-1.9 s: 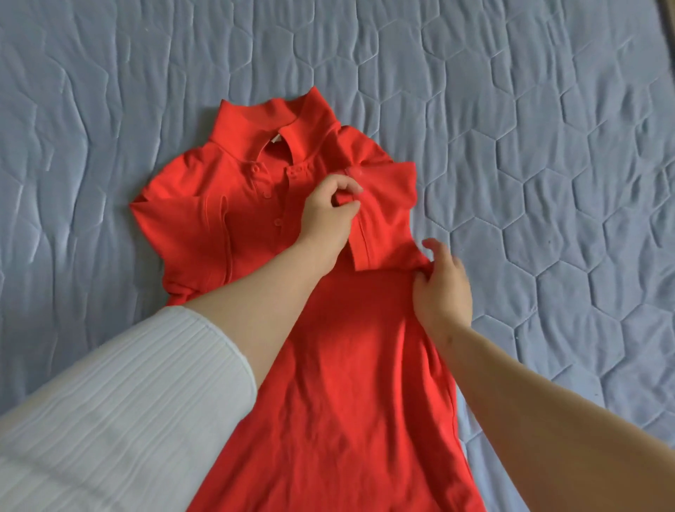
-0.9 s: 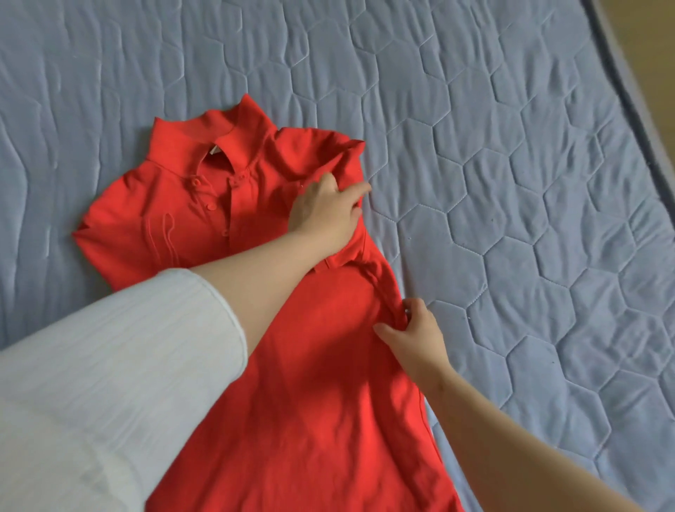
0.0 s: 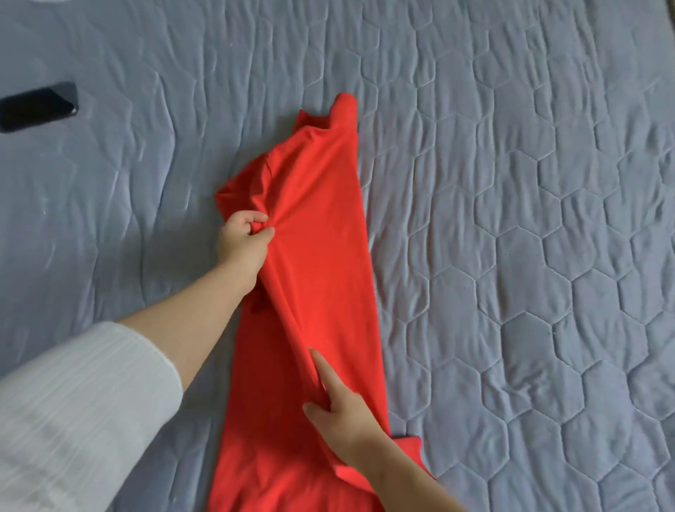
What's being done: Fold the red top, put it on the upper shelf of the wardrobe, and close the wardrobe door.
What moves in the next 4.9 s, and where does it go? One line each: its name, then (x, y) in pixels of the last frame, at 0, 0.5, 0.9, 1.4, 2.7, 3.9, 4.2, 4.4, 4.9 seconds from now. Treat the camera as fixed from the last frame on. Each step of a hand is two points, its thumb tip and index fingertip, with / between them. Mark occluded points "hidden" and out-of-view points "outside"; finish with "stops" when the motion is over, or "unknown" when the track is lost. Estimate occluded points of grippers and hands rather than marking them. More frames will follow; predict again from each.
red polo top: (314, 311) (302, 331) (296, 337) (287, 336) (259, 449) outside outside outside (228, 455)
left hand: (271, 229)/(266, 217) (273, 325)/(237, 283) (256, 429)/(258, 432) (233, 462)/(229, 438) outside outside outside outside (94, 305)/(125, 289)
right hand: (304, 402)/(305, 339) (306, 440)/(320, 394) (309, 502)/(302, 467) outside/(239, 501) outside outside outside outside (373, 333)/(346, 347)

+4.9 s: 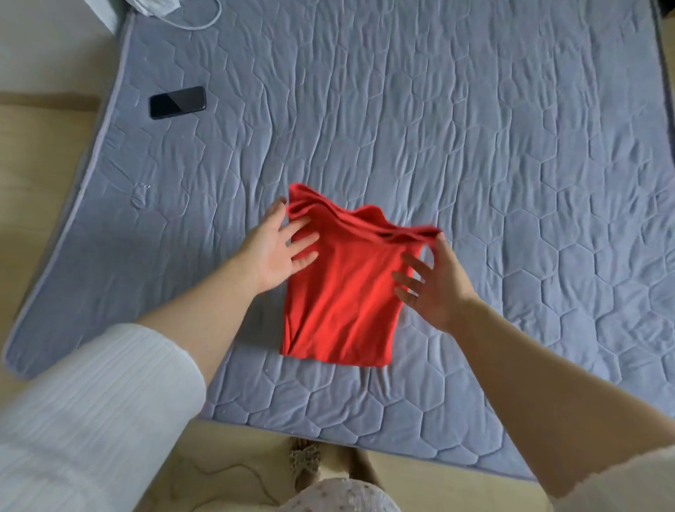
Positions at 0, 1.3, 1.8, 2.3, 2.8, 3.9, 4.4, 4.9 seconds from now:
red polo top: (346, 290) (351, 279) (346, 205) (341, 335) (343, 331) (340, 333) (330, 357) (144, 341)
left hand: (290, 204)/(302, 198) (334, 273)/(328, 267) (305, 215)/(302, 213) (306, 340)/(302, 334) (296, 327)/(288, 306) (323, 337)/(308, 302) (308, 349)/(295, 322) (78, 346)/(41, 312)
right hand: (428, 233)/(412, 240) (370, 270)/(378, 276) (388, 208)/(390, 219) (372, 328)/(380, 338) (391, 324)/(404, 308) (350, 337)/(366, 312) (349, 355)/(360, 324) (192, 314)/(201, 260)

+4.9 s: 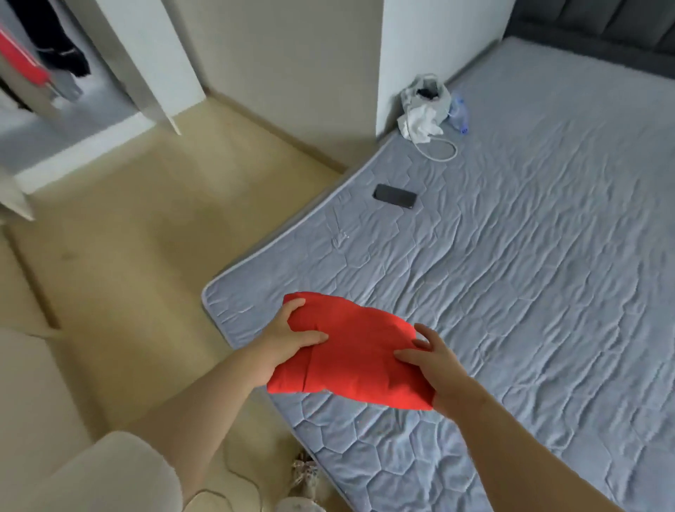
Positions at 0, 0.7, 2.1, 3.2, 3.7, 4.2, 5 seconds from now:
red polo top: (353, 350) outside outside outside outside outside outside
left hand: (328, 332)/(309, 296) outside outside outside outside outside outside
right hand: (392, 354)/(407, 321) outside/(14, 200) outside outside outside outside outside

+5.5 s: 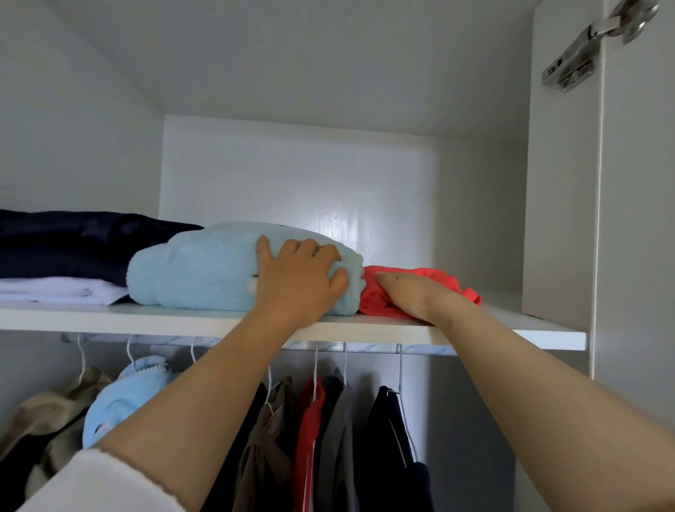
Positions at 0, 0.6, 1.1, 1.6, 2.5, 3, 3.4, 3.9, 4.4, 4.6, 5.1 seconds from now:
white wardrobe door with black knob: outside outside outside outside outside outside (69, 398) (103, 354) (78, 356) (66, 365) (65, 359)
left hand: (341, 262)/(334, 254) (295, 325)/(297, 281) outside unknown
right hand: (382, 272)/(370, 295) (361, 313)/(340, 300) outside unknown

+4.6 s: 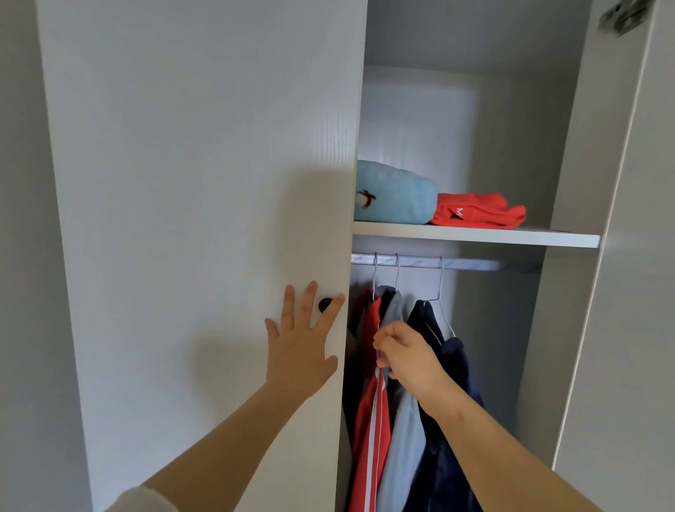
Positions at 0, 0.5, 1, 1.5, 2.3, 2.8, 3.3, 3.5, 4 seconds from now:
white wardrobe door with black knob: (635, 301) (635, 301) (635, 301) outside (630, 317) (520, 256) (497, 240) (499, 242) (493, 251)
left hand: (335, 351)/(337, 290) (393, 380)/(394, 356) outside outside outside (321, 356)/(338, 339) (303, 305)/(313, 290) (305, 308)/(314, 293) (308, 313)/(317, 299)
right hand: (378, 334)/(370, 340) (456, 398)/(449, 382) outside unknown

